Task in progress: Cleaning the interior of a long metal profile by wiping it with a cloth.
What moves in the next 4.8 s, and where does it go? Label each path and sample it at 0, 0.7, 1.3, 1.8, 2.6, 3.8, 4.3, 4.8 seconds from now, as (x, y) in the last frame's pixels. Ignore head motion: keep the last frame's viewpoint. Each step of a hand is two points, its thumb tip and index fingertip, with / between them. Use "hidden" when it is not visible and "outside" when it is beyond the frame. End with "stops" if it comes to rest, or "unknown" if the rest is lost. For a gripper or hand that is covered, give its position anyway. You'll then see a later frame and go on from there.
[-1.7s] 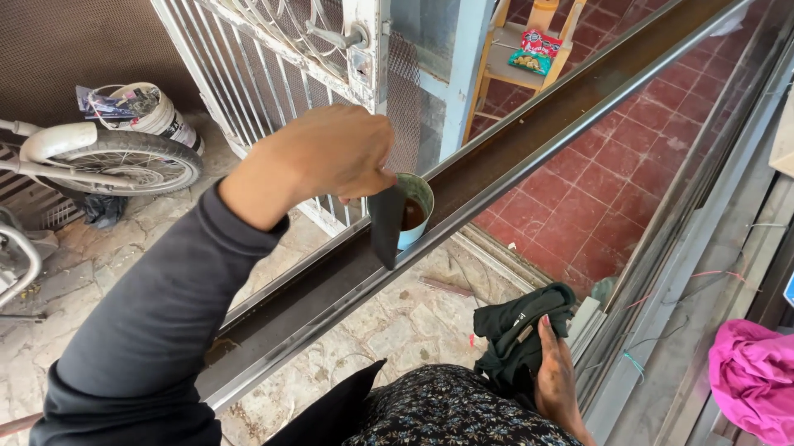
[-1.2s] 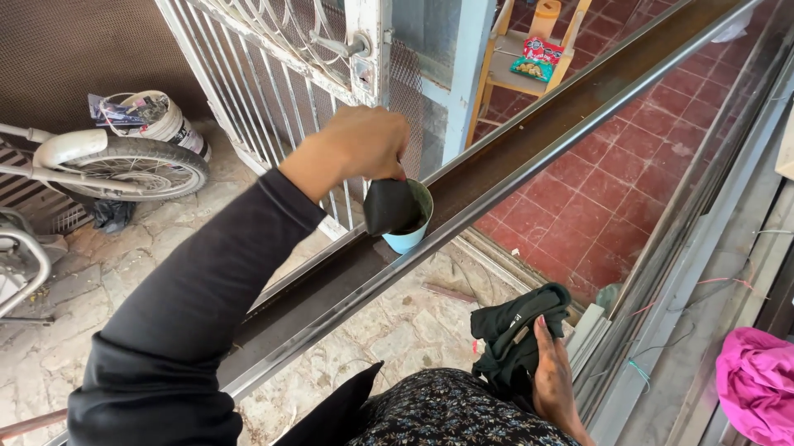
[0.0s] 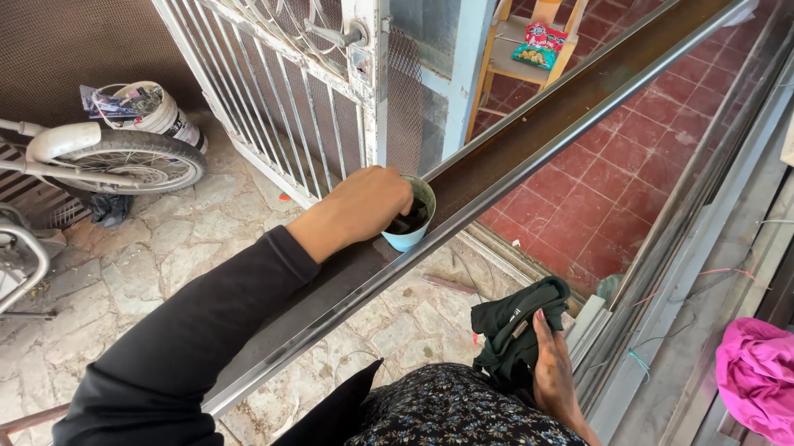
small black sanding sheet: (408, 218) (410, 218) (401, 217) (405, 203) (348, 228) (254, 354) (203, 386) (294, 328)
dark green cloth: (517, 328) (522, 332) (516, 332) (516, 333) (509, 345) (365, 397) (361, 405) (354, 384)
left hand: (372, 199)/(393, 208) (384, 199)/(391, 211) (411, 209)/(367, 189) (414, 178)/(400, 185) (319, 242)/(337, 232) (233, 379)/(258, 363) (195, 429)/(212, 386) (285, 368)/(297, 333)
right hand: (545, 349)/(541, 313) (550, 352)/(545, 315) (545, 350)/(541, 315) (544, 351)/(540, 316) (528, 362)/(533, 327) (396, 424)/(382, 387) (381, 427)/(383, 394) (383, 402)/(375, 367)

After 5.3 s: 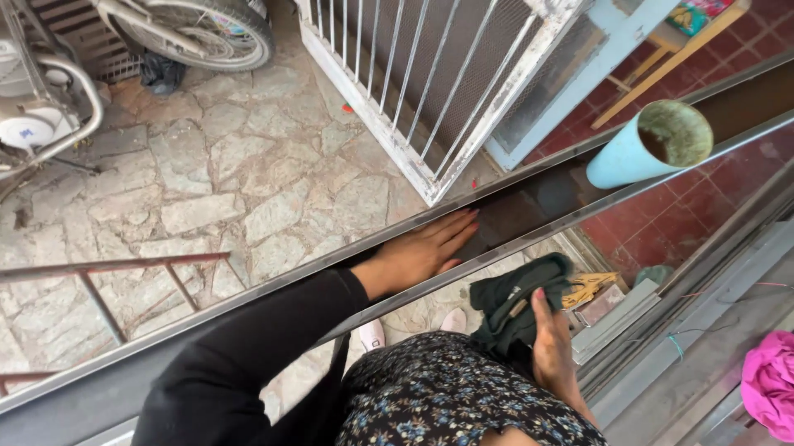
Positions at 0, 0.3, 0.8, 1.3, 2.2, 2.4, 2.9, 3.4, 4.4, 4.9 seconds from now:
small black sanding sheet: (469, 233) (390, 271) (399, 264) (446, 242) (484, 218) (412, 256) (405, 251) (438, 235) (450, 234) (396, 266)
dark green cloth: (515, 305) (517, 313) (504, 304) (498, 307) (494, 313) (487, 317) (492, 317) (491, 310) (523, 318) (503, 309)
left hand: (449, 268)/(466, 230) (381, 303)/(404, 268) (343, 283)/(419, 274) (441, 261)/(457, 224) (432, 240)/(493, 226) (366, 276)/(434, 260) (366, 272)/(428, 252) (396, 259)/(457, 237) (443, 256)/(457, 218) (385, 296)/(402, 253)
right hand: (538, 326)/(539, 295) (539, 335)/(540, 306) (515, 328)/(520, 300) (509, 305)/(505, 327) (500, 315)/(492, 315) (494, 332)/(497, 307) (502, 319)/(495, 325) (494, 325)/(499, 300) (527, 336)/(530, 317) (513, 327)/(510, 308)

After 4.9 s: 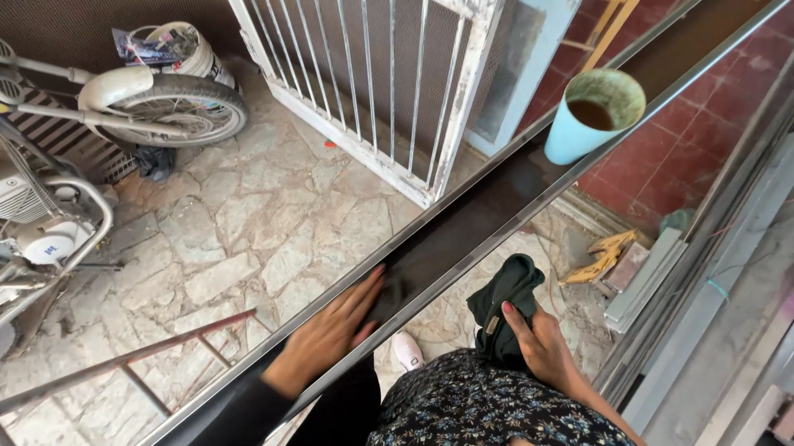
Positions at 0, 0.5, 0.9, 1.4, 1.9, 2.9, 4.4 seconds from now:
small black sanding sheet: (383, 295) (361, 310) (344, 322) (400, 286) (436, 246) (456, 227) (486, 205)
dark green cloth: (504, 306) (492, 315) (470, 328) (445, 339) (474, 312) (516, 296) (542, 269)
left hand: (380, 326)/(385, 280) (410, 272)/(450, 238) (339, 356)/(359, 318) (391, 323)/(411, 286) (421, 272)/(455, 244) (426, 254)/(478, 221) (485, 229)/(496, 190)
right hand: (521, 320)/(507, 305) (496, 324)/(498, 325) (470, 331)/(481, 336) (444, 342)/(463, 342) (471, 316)/(488, 327) (516, 301)/(515, 302) (544, 271)/(538, 267)

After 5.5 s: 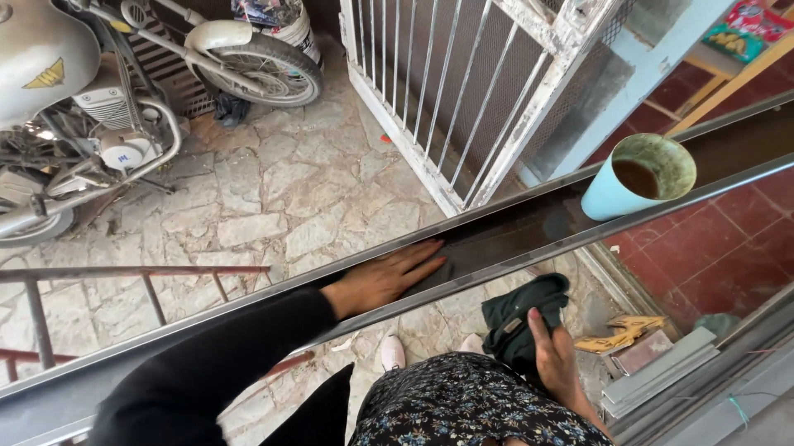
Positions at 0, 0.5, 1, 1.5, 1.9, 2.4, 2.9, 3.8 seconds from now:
small black sanding sheet: (434, 264) (399, 274) (418, 271) (319, 315) (389, 286) (413, 275) (473, 249) (513, 235)
dark green cloth: (521, 321) (507, 334) (447, 339) (457, 350) (446, 350) (476, 343) (493, 323) (532, 326)
left hand: (398, 281)/(445, 257) (364, 301)/(410, 275) (384, 293)/(423, 273) (303, 340)/(328, 310) (378, 313)/(403, 293) (387, 295)/(425, 277) (442, 270)/(485, 251) (470, 244)/(532, 235)
right hand: (532, 315)/(524, 328) (522, 329)/(518, 328) (458, 335)/(454, 345) (461, 352)/(469, 343) (454, 354)/(460, 363) (488, 347)/(490, 356) (500, 323)/(504, 341) (539, 338)/(546, 313)

